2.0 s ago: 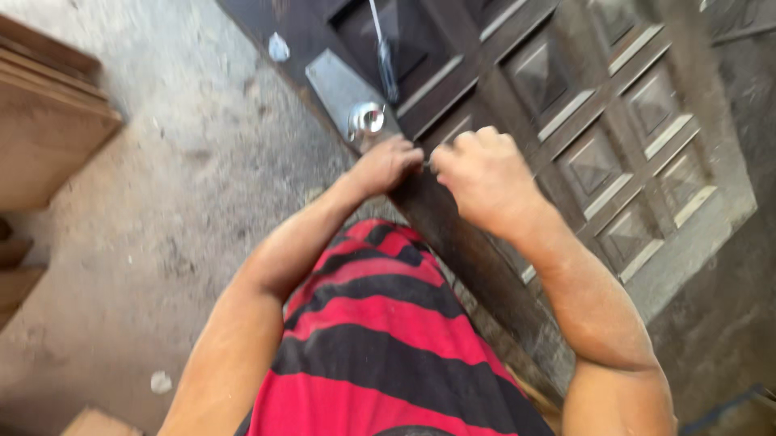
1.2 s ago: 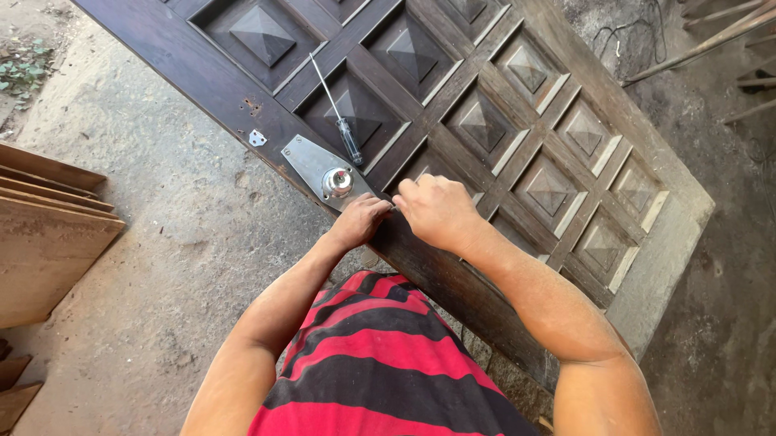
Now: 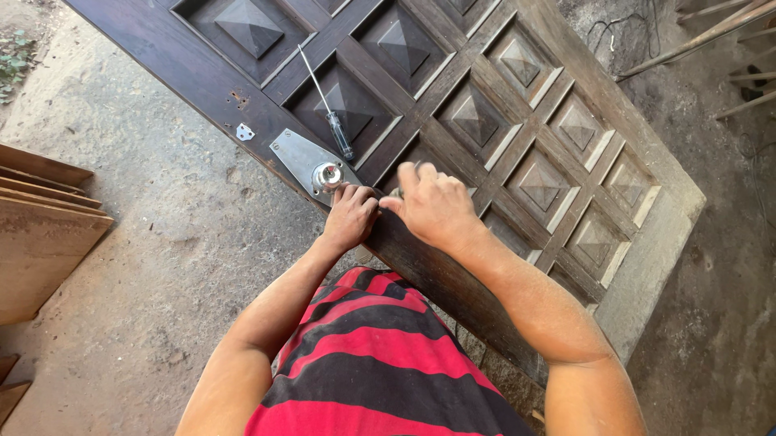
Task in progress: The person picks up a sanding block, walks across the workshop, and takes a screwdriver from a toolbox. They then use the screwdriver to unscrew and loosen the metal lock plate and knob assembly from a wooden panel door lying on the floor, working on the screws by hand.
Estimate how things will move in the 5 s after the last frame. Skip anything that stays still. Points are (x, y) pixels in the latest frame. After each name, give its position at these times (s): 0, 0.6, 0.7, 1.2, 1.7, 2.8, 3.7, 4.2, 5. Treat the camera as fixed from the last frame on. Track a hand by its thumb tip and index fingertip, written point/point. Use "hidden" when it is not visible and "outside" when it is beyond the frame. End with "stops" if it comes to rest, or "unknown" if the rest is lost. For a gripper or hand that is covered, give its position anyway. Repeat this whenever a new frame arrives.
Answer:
screwdriver with grey and orange handle: (403, 194) (398, 194) (400, 196) (410, 199) (401, 204) (432, 222) (387, 234) (373, 225) (390, 215)
left hand: (379, 212)/(375, 205) (381, 215)/(377, 204) (381, 215)/(377, 203) (380, 216)/(376, 208) (381, 213)/(383, 201) (380, 217)/(378, 210) (339, 208)/(341, 196) (368, 232)/(376, 219) (381, 221)/(373, 218)
right hand: (393, 199)/(406, 183) (395, 206)/(386, 187) (397, 208)/(389, 183) (400, 201)/(408, 166) (406, 211)/(391, 195) (440, 223)/(440, 216) (383, 242)/(388, 217) (355, 228)/(343, 215) (394, 230)/(405, 217)

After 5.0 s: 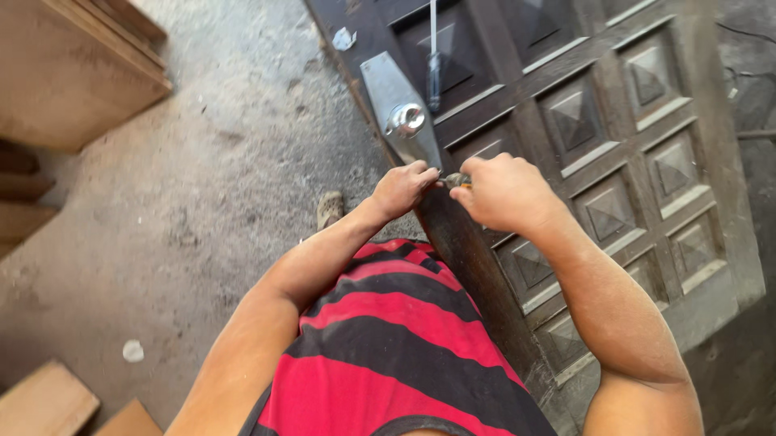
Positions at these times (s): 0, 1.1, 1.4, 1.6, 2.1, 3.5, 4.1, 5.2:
screwdriver with grey and orange handle: (461, 182) (479, 165) (475, 174) (467, 176) (474, 181) (471, 187) stops
left hand: (442, 185)/(433, 179) (445, 181)/(439, 170) (433, 180)/(439, 175) (435, 180)/(435, 174) (427, 179)/(433, 173) (435, 189)/(439, 190) stops
right hand: (459, 199)/(474, 189) (479, 188)/(474, 171) (469, 179)/(487, 161) (466, 192)/(455, 186) (470, 195)/(477, 155) (473, 177)/(496, 178) (469, 203)/(466, 193) (470, 203)/(466, 169)

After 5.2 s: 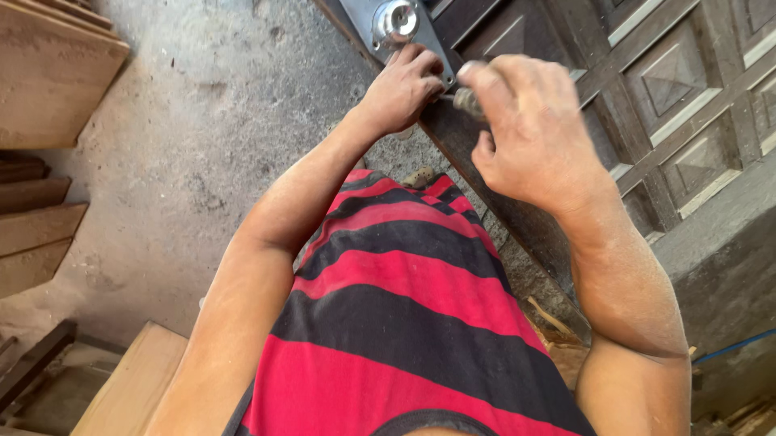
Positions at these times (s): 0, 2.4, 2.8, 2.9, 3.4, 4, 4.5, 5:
screwdriver with grey and orange handle: (473, 103) hidden outside outside outside outside outside outside

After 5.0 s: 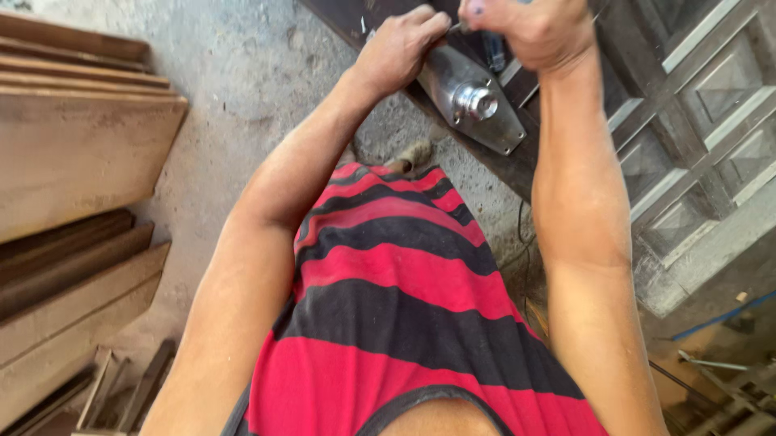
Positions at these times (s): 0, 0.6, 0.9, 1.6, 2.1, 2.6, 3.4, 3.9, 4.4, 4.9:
screwdriver with grey and orange handle: (484, 7) outside outside (473, 2) outside outside (491, 16) (489, 13) (483, 24) (496, 20)
left hand: (438, 40)/(440, 34) (437, 32)/(457, 12) (437, 29)/(447, 18) (442, 27)/(449, 13) (444, 22)/(447, 12) (453, 8)/(451, 0) (461, 24)/(453, 16) (466, 30)/(451, 15) (461, 39)/(450, 27) (471, 44)/(449, 20)

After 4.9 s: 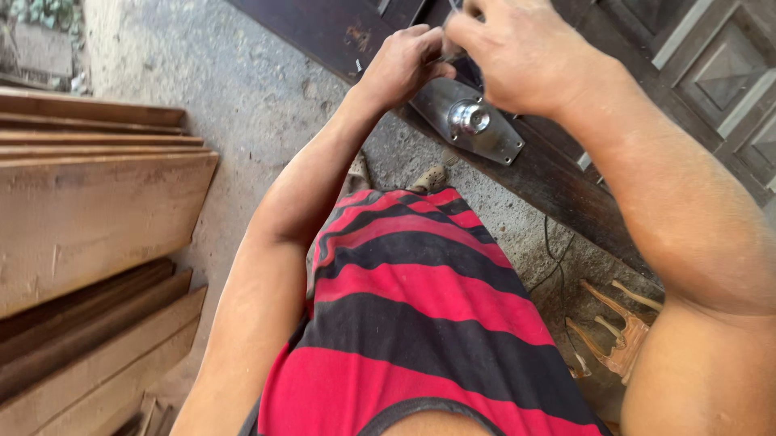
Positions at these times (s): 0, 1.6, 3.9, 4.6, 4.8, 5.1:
screwdriver with grey and orange handle: (463, 48) (468, 73) (469, 89) (446, 62) (448, 66) (443, 80)
left hand: (453, 73)/(430, 55) (412, 76)/(425, 65) unknown
right hand: (469, 73)/(454, 38) (463, 54)/(476, 24) (482, 102)/(482, 80) (439, 76)/(448, 47) (445, 83)/(444, 50) (439, 91)/(439, 58)

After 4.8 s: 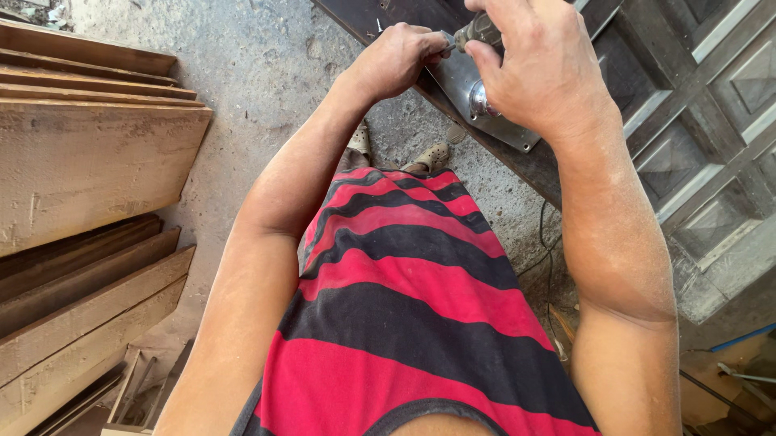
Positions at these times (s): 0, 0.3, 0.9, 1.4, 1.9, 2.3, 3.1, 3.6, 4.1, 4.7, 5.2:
screwdriver with grey and orange handle: (480, 33) (475, 48) (472, 43) (459, 64) (461, 69) (454, 62) (480, 51) (483, 43) (498, 42) (500, 56) (496, 41)
left hand: (433, 58)/(431, 55) (433, 65)/(427, 62) (430, 66)/(426, 63) (424, 67)/(434, 63) (436, 68)/(447, 55) (433, 59)/(450, 46) (450, 52)/(456, 40) (461, 46)/(456, 35) (463, 47)/(459, 38) (447, 60)/(462, 47) (458, 50)/(456, 45)
right hand: (474, 52)/(479, 13) (468, 61)/(475, 22) (466, 63)/(472, 29) (427, 48)/(437, 12) (422, 76)/(417, 54) (422, 52)/(420, 19) (478, 75)/(502, 48) (495, 69)/(500, 31) (500, 72)/(516, 37) (508, 77)/(520, 59) (489, 63)/(507, 42)

